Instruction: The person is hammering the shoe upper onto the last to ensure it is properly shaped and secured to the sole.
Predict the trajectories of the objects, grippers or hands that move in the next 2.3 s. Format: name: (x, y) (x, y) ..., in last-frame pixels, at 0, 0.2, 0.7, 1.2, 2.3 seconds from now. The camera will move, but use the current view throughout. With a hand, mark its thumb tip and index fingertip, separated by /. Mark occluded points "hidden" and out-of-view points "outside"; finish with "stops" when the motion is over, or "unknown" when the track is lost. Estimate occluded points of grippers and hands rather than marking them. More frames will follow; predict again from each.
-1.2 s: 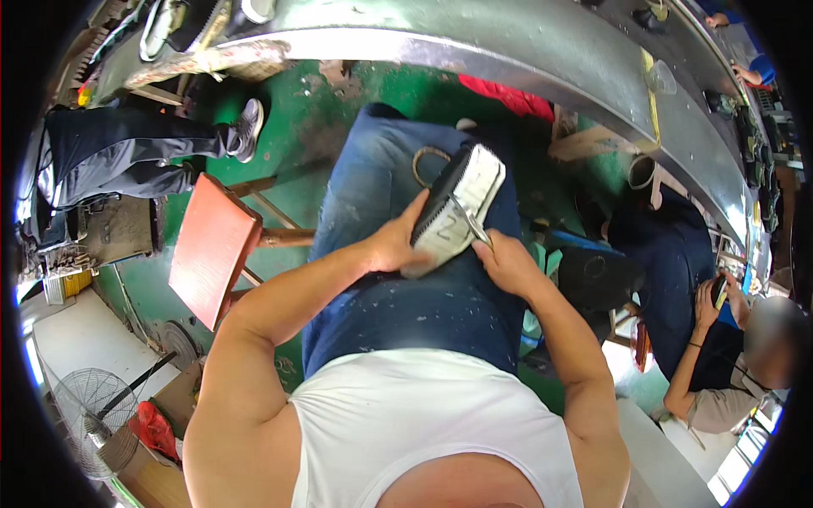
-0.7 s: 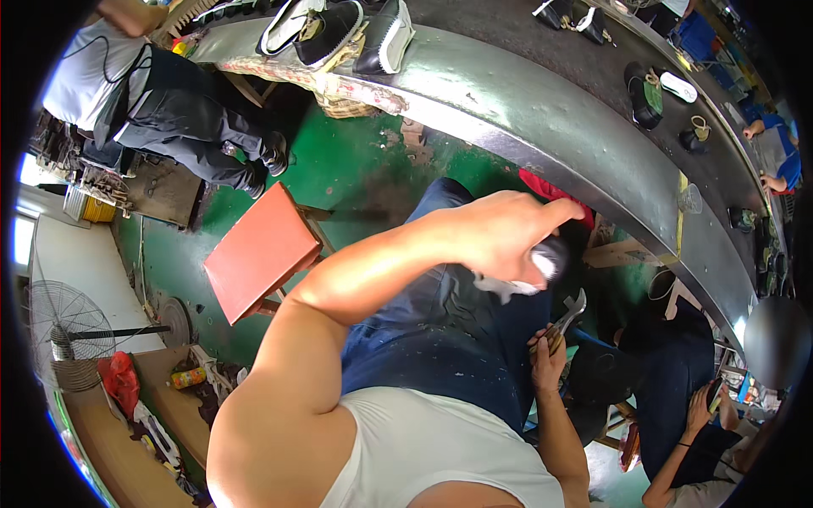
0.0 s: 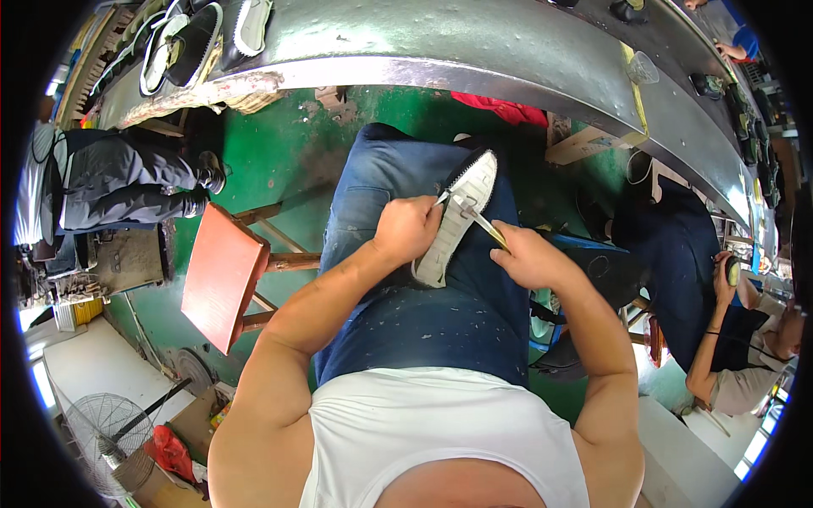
metal lasting pliers with yellowish handles: (486, 226) (481, 221) (479, 228) (474, 232) (483, 242)
left hand: (440, 206)/(437, 203) (429, 194)/(433, 200) (447, 192)/(441, 174) (445, 199)/(452, 171) (454, 205)/(448, 191)
right hand: (494, 250)/(497, 233) (492, 248)/(503, 242) (478, 251)/(480, 243) (470, 241)/(459, 247) (492, 263)/(497, 261)

